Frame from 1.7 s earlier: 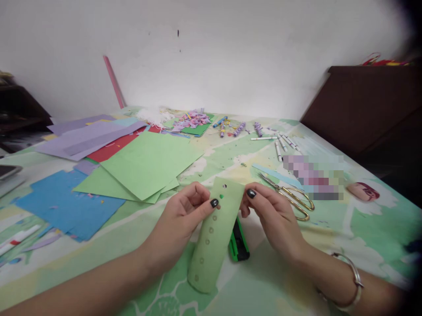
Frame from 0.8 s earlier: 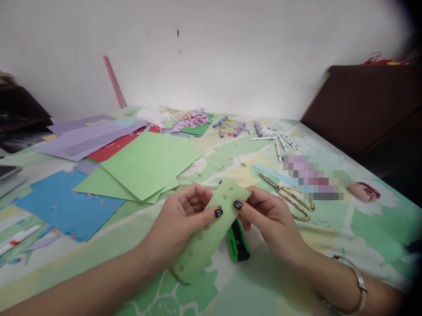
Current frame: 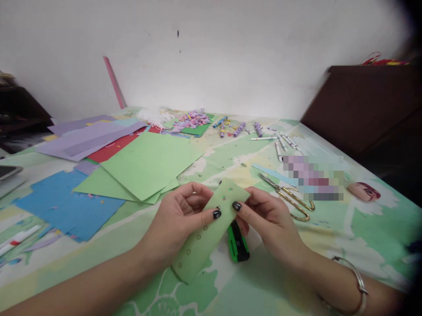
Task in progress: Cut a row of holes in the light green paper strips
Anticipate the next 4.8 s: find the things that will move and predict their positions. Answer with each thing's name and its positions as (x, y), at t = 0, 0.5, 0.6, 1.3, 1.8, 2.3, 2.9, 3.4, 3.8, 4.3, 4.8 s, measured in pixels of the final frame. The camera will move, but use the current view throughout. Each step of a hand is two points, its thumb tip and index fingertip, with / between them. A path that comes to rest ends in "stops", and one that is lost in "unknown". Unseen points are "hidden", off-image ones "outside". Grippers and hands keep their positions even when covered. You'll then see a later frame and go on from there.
light green paper strip with holes: (209, 232) (217, 195) (216, 183) (214, 174) (209, 172) (209, 175) (217, 185) stops
gold-handled scissors: (288, 194) (288, 194) (288, 194) (280, 191) (284, 194) (287, 189) (247, 228) stops
left hand: (222, 209)/(212, 199) (211, 203)/(223, 208) (218, 205)/(224, 195) (206, 205)/(206, 193) (203, 205)/(199, 191) (204, 204)/(200, 187) (211, 215)/(207, 194) stops
right hand: (235, 202)/(235, 211) (250, 214)/(231, 206) (244, 218)/(225, 210) (284, 199)/(283, 200) (288, 200)/(291, 195) (283, 194)/(280, 183) (253, 234)/(242, 214) (254, 235)/(242, 214) (260, 237)/(244, 214) (255, 232)/(244, 213) (256, 234)/(242, 214)

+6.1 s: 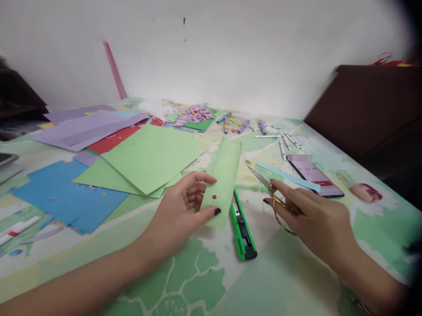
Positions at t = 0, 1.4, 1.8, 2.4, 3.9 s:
light green paper strip with holes: (224, 180) (200, 234) (208, 230) (215, 225) (220, 221)
green utility knife: (241, 226) (241, 226) (241, 226) (253, 217) (241, 179)
left hand: (219, 208)/(214, 185) (185, 233)/(217, 220) (195, 255)/(212, 249) (218, 270)/(226, 250) (220, 259)/(227, 236)

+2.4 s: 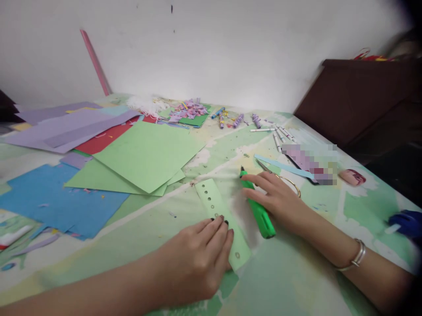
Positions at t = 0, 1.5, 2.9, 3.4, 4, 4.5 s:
green utility knife: (258, 206) (246, 171) (263, 185) (267, 197) stops
left hand: (231, 259)/(236, 239) (230, 249)/(235, 227) (234, 255)/(224, 225) (241, 257)/(232, 219) (233, 247)/(224, 224) (234, 248)/(224, 225)
right hand: (254, 194)/(244, 195) (237, 176)/(236, 175) (222, 202)/(220, 198) (225, 203)/(215, 202) (225, 202)/(217, 202) (226, 204)/(218, 203)

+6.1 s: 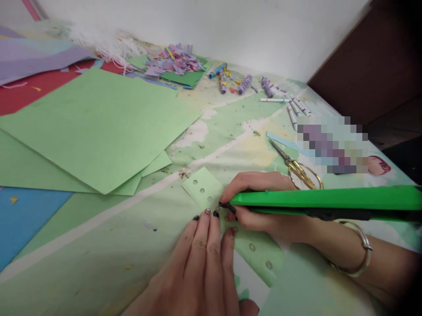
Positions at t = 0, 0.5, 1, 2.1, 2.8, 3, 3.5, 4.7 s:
light green paper strip with holes: (229, 224) (230, 224) (232, 223) (216, 206) (216, 207) (218, 207) (218, 207) (215, 196)
green utility knife: (323, 203) (325, 214) (324, 207) (301, 180) (317, 185) (321, 188) (319, 185) (311, 176)
left hand: (250, 290)/(231, 233) (245, 279)/(229, 240) (212, 183)/(216, 189) (214, 190)/(209, 189) (212, 190)/(207, 194) (212, 194)/(198, 205) (212, 194)/(196, 206) (210, 225)/(208, 237)
right hand: (235, 207)/(223, 207) (237, 207)/(223, 208) (236, 209)/(221, 206) (237, 206)/(227, 199) (239, 203)/(226, 204) (240, 205)/(227, 204) (243, 203)/(224, 202) (241, 199)/(227, 194)

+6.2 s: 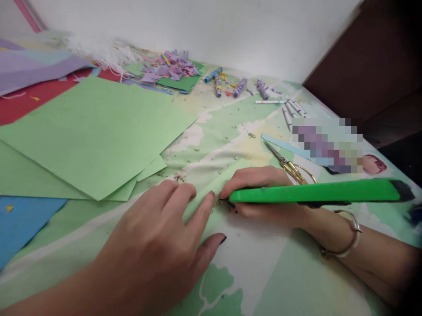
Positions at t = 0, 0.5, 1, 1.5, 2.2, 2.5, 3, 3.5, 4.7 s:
light green paper strip with holes: (210, 195) (213, 204) (215, 196) (214, 196) (211, 202) (214, 201) (210, 203) (215, 204) (218, 206)
green utility knife: (315, 193) (306, 185) (304, 178) (307, 179) (310, 190) (309, 188) (302, 189) (298, 179) (301, 172)
left hand: (217, 236)/(213, 203) (205, 247)/(208, 257) (220, 247)/(222, 213) (218, 248)/(220, 214) (207, 267)/(229, 254) (194, 196)/(204, 189) (232, 159)/(238, 140) (219, 166)/(223, 151) (219, 181)/(228, 156)
right hand: (238, 202)/(222, 201) (237, 201)/(222, 199) (238, 200)/(226, 195) (238, 200)/(226, 196) (238, 201)/(223, 197) (239, 200)/(224, 197) (242, 200)/(226, 196) (238, 201)/(226, 195) (239, 198)/(228, 193)

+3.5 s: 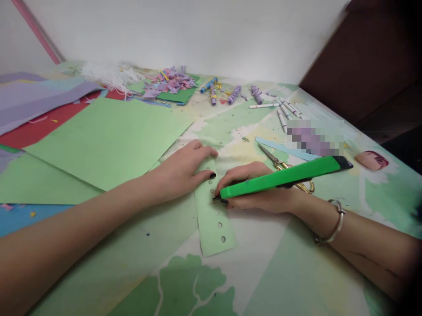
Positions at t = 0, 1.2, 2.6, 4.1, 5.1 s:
green utility knife: (284, 178) (286, 172) (309, 191) (302, 180) (309, 186)
left hand: (213, 170)/(217, 156) (213, 184)/(222, 160) (212, 190)/(211, 156) (210, 191)/(184, 179) (202, 205)/(174, 215)

